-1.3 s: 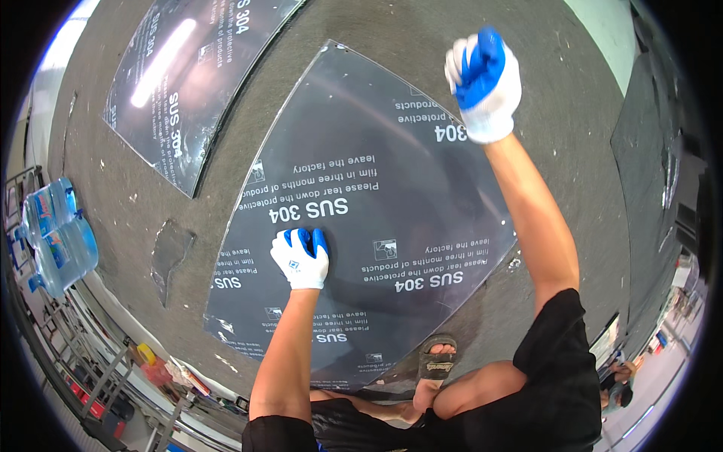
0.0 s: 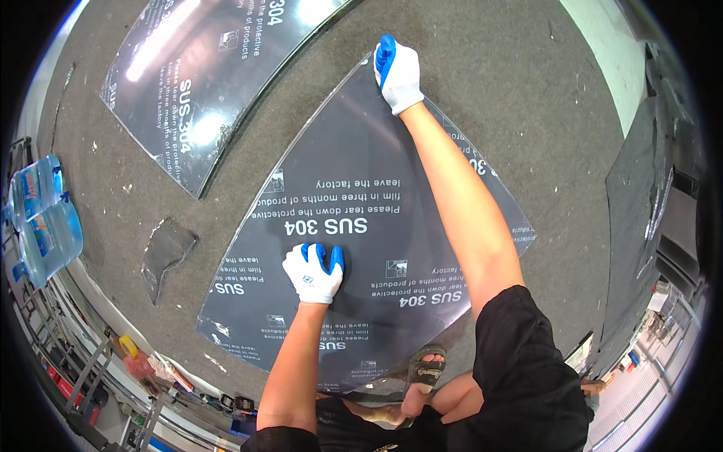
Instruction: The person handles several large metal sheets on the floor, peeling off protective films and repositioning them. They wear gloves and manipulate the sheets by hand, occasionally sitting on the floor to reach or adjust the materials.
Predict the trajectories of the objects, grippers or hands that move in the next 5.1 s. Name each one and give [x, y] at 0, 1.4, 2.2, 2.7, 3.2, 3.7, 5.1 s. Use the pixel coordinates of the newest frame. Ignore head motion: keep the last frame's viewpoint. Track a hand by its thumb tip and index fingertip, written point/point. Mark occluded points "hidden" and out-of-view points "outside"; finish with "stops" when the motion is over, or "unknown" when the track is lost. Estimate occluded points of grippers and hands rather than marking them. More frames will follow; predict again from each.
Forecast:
left hand: [334, 252]/[321, 254] [328, 245]/[318, 249] [331, 265]/[318, 262] [332, 262]/[318, 257] [337, 251]/[323, 249] [343, 245]/[326, 242] [254, 316]/[248, 307]
right hand: [374, 49]/[379, 59] [466, 134]/[476, 134] [413, 99]/[427, 103] [414, 96]/[428, 101] [418, 90]/[431, 96] [331, 27]/[330, 31] [271, 217]/[285, 185]

